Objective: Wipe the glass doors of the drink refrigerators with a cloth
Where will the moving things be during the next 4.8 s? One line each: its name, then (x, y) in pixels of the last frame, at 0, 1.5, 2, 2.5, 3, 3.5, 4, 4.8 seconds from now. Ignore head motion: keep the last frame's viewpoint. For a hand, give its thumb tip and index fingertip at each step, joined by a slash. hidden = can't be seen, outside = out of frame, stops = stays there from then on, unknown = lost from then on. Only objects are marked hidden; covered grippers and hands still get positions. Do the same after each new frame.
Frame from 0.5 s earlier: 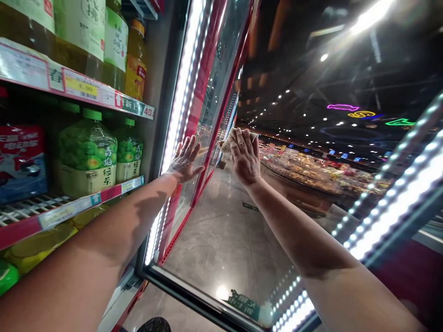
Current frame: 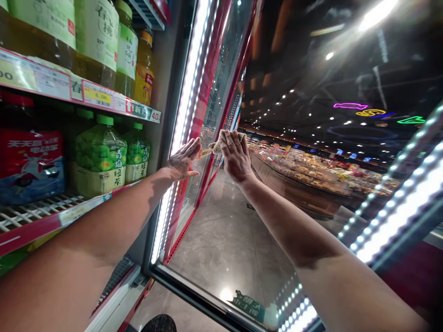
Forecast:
beige cleaning cloth: (228, 143) (198, 126) (202, 121) (209, 137) (221, 146) (246, 151) (266, 151) (302, 165)
left hand: (199, 172)/(202, 145) (177, 170)/(182, 141) (181, 166)/(183, 140) (188, 137)/(196, 118) (193, 144)/(200, 118) (190, 147)/(207, 120) (194, 149)/(206, 119) (204, 149)/(206, 119)
right hand: (226, 154)/(217, 138) (195, 136)/(184, 124) (201, 129)/(187, 117) (212, 141)/(197, 129) (220, 153)/(208, 141) (246, 157)/(235, 142) (266, 159)/(255, 144) (298, 175)/(289, 158)

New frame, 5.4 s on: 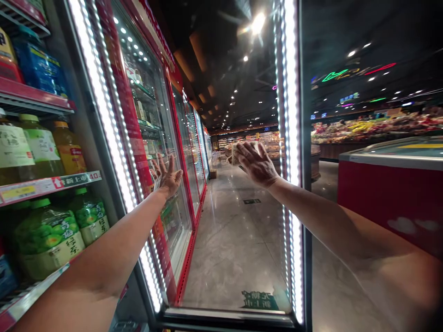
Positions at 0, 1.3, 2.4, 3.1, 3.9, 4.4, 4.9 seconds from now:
beige cleaning cloth: (247, 153) (296, 160) (247, 153) (236, 124) (202, 152) (189, 145) (177, 152)
left hand: (183, 170)/(173, 155) (200, 176)/(195, 160) (198, 178)/(196, 162) (194, 179)/(196, 163) (169, 169)/(166, 154) (163, 171)/(159, 156) (158, 176)/(154, 160)
right hand: (246, 162)/(233, 151) (288, 167)/(277, 157) (248, 158)/(234, 146) (231, 138)/(221, 123) (204, 158)/(191, 151) (191, 154)/(177, 144) (178, 163)/(162, 153)

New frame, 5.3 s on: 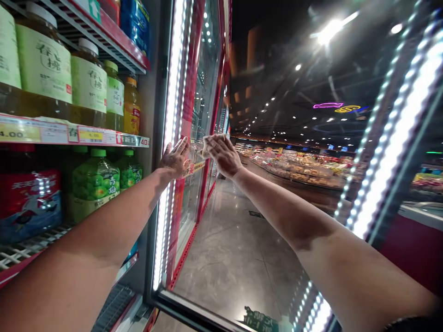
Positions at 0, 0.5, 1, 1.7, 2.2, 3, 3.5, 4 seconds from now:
beige cleaning cloth: (215, 146) (191, 145) (187, 131) (191, 133) (232, 130) (285, 134) (331, 147) (332, 157)
left hand: (190, 159)/(190, 143) (172, 165)/(174, 150) (169, 163)/(173, 142) (171, 161)/(174, 148) (195, 174)/(188, 146) (207, 174)/(190, 144) (207, 174)/(193, 147) unknown
right hand: (215, 154)/(202, 144) (190, 153)/(177, 145) (183, 140)/(174, 131) (194, 139)/(181, 130) (230, 140)/(218, 128) (278, 146)/(271, 129) (317, 155)/(318, 138) (320, 166)/(317, 155)

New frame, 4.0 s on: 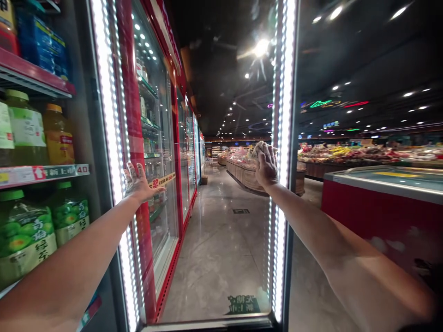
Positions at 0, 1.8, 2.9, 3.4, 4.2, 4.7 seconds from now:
beige cleaning cloth: (263, 152) (261, 139) (245, 147) (237, 148) (218, 155) (213, 154)
right hand: (257, 161)/(254, 152) (257, 147)/(256, 135) (235, 154)/(242, 144) (228, 158)/(234, 146) (221, 163)/(210, 151) (217, 166)/(203, 155)

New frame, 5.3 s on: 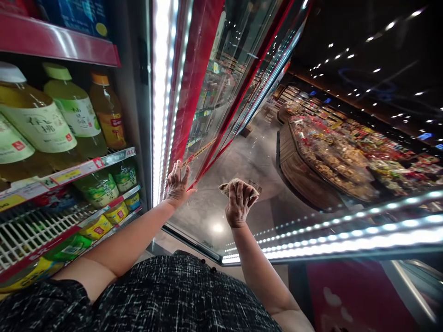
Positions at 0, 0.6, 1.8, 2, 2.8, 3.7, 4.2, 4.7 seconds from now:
beige cleaning cloth: (239, 190) (214, 190) (201, 182) (201, 182) (182, 169) (192, 161) (208, 173) (220, 193)
left hand: (195, 188)/(188, 166) (191, 187)/(190, 163) (174, 158)/(186, 148) (185, 147)/(194, 126) (184, 145)/(196, 128) (184, 144)/(196, 126) (185, 145)/(196, 125) (195, 166)/(192, 121)
right hand: (233, 201)/(227, 185) (211, 198)/(203, 184) (197, 188)/(189, 176) (195, 188)/(188, 176) (175, 177)/(168, 166) (182, 171)/(176, 160) (203, 181)/(195, 168) (216, 194)/(210, 184)

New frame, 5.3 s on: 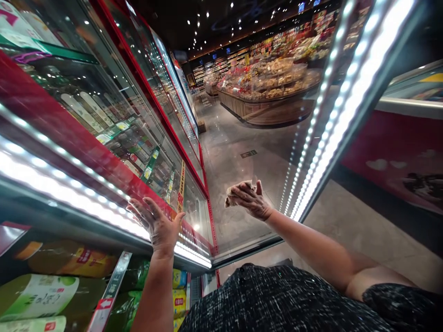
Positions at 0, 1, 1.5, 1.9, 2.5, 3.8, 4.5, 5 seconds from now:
beige cleaning cloth: (240, 193) (274, 177) (294, 168) (310, 158) (333, 141) (309, 147) (281, 173) (266, 182)
left hand: (183, 210)/(145, 196) (220, 217)/(206, 207) (220, 219)/(200, 206) (223, 214)/(201, 204) (225, 214)/(199, 206) (223, 214)/(201, 206) (220, 221)/(205, 207) (220, 224)/(211, 211)
right hand: (242, 197)/(228, 197) (274, 186)/(260, 182) (289, 179)/(281, 168) (303, 168)/(297, 158) (321, 153)/(314, 141) (297, 162)/(300, 145) (274, 181)/(269, 171) (264, 188)/(253, 182)

